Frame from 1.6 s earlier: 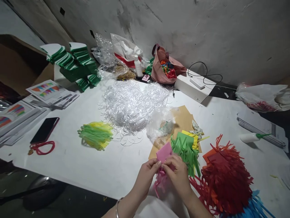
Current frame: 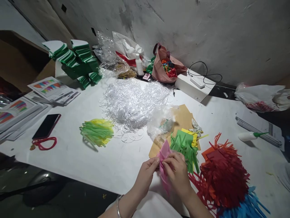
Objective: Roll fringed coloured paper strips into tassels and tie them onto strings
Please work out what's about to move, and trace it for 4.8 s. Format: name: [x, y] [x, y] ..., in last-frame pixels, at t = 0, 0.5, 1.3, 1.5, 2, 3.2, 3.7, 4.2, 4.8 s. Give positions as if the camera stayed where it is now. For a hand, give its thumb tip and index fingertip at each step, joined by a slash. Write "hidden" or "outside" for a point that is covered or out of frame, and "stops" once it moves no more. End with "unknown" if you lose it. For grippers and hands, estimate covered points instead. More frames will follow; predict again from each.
folded stack of pink fringed paper: [163, 160] [163, 164] [159, 181] [159, 189] [164, 187] [180, 168] [186, 156] [193, 166] [171, 157]
pink fringed paper sheet: hidden hidden hidden hidden [184, 188] [184, 175] [209, 192] [212, 194] [217, 196]
left hand: [161, 159]/[164, 166] [161, 160]/[161, 166] [156, 170]/[161, 164] [158, 179]/[165, 173] [149, 190]/[157, 191] [172, 152]/[167, 146] [183, 137]/[178, 135] [187, 144]/[183, 140] [165, 135]/[160, 131]
right hand: [166, 161]/[163, 163] [164, 162]/[165, 167] [167, 167]/[162, 167] [166, 171]/[161, 175] [199, 178]/[194, 176] [191, 176]/[190, 174] [208, 201]/[206, 192] unknown

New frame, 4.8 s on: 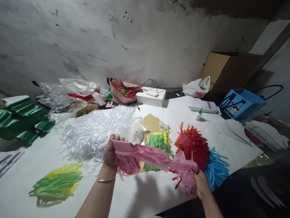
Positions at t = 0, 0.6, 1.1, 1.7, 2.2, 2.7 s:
folded stack of pink fringed paper: [128, 155] [140, 154] [126, 154] [116, 159] [115, 154] hidden
pink fringed paper sheet: [184, 168] [176, 168] [177, 161] [178, 161] [177, 162] [171, 175]
left hand: [114, 140]/[113, 140] [130, 143]/[129, 143] [111, 146]/[109, 149] [99, 153]/[97, 154] [101, 146]/[99, 147] unknown
right hand: [189, 170]/[188, 163] [180, 164]/[178, 159] [164, 160]/[159, 159] [167, 161]/[161, 157] [165, 170]/[161, 170] [158, 190]/[155, 184]

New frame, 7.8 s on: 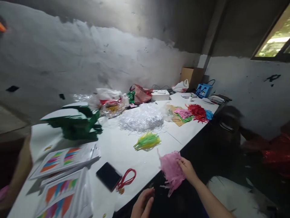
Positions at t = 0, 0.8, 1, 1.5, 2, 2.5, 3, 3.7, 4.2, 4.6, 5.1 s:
pink fringed paper sheet: [172, 169] [188, 136] [185, 116] [171, 133] [173, 134] [178, 128] [177, 130] [178, 129] stops
left hand: [152, 200]/[154, 191] [170, 140]/[169, 141] [161, 131]/[157, 130] [180, 140]/[180, 133] [166, 139]/[164, 137] [177, 134]/[178, 131] [171, 134]/[169, 132] [182, 133]/[183, 130] [181, 134]/[181, 130] [181, 133]/[181, 131] [180, 135]/[182, 132]
right hand: [177, 160]/[176, 165] [188, 126]/[188, 129] [185, 114]/[182, 115] [174, 142]/[171, 136] [178, 134]/[176, 130] [186, 128]/[184, 126] [187, 128]/[186, 126] [185, 131]/[182, 131] [187, 129]/[185, 125] [190, 126]/[187, 125] [186, 123]/[185, 124]

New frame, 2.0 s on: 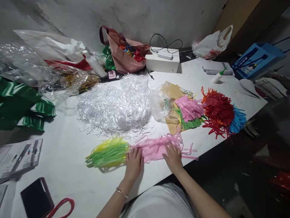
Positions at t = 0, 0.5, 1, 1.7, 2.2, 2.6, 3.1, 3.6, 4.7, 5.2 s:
pink fringed paper sheet: [156, 148] [167, 146] [167, 143] [168, 145] [170, 145] [173, 145] [171, 145] [171, 145] [170, 142] [171, 142]
left hand: [142, 156]/[141, 149] [159, 161]/[163, 155] [153, 149]/[152, 142] [171, 155]/[174, 149] [169, 154]/[172, 146] [168, 155]/[172, 149] [166, 157]/[172, 153] [166, 157]/[172, 153] [166, 146]/[167, 149] [165, 138]/[163, 142]
right hand: [164, 153]/[165, 144] [182, 149]/[179, 142] [184, 144]/[185, 138] [177, 154]/[172, 151] [183, 145]/[184, 137] [190, 147]/[186, 141] [187, 136]/[184, 136] [185, 135]/[182, 135] [178, 147]/[176, 148] [180, 139]/[179, 139]

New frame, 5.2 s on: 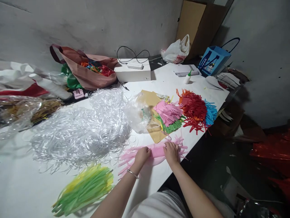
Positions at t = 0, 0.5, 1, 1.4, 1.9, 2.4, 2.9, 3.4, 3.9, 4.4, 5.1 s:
left hand: [150, 150]/[149, 154] [146, 154]/[150, 150] [150, 161]/[153, 159] [149, 153]/[148, 157] [147, 152]/[147, 154] [151, 157]/[152, 157] [148, 157]/[149, 157] [149, 153]/[149, 155] [152, 156]/[152, 157] [150, 158]/[152, 158] [148, 155]/[149, 156]
right hand: [165, 146]/[164, 146] [161, 156]/[158, 156] [162, 157]/[159, 157] [164, 151]/[164, 154] [158, 155]/[158, 157] [157, 155]/[157, 156] [163, 154]/[162, 157] [159, 155]/[158, 157] [154, 156]/[155, 157] [158, 156]/[157, 158] [162, 154]/[161, 157]

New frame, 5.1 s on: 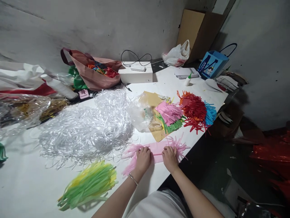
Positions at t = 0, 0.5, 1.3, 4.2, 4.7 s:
pink fringed paper sheet: [156, 152] [157, 151] [162, 149] [149, 147] [149, 147]
left hand: [150, 153]/[151, 154] [154, 155]/[154, 157] [152, 160]/[153, 152] [148, 120]/[149, 119] unknown
right hand: [164, 152]/[163, 154] [159, 154]/[158, 155] [187, 137]/[185, 137] unknown

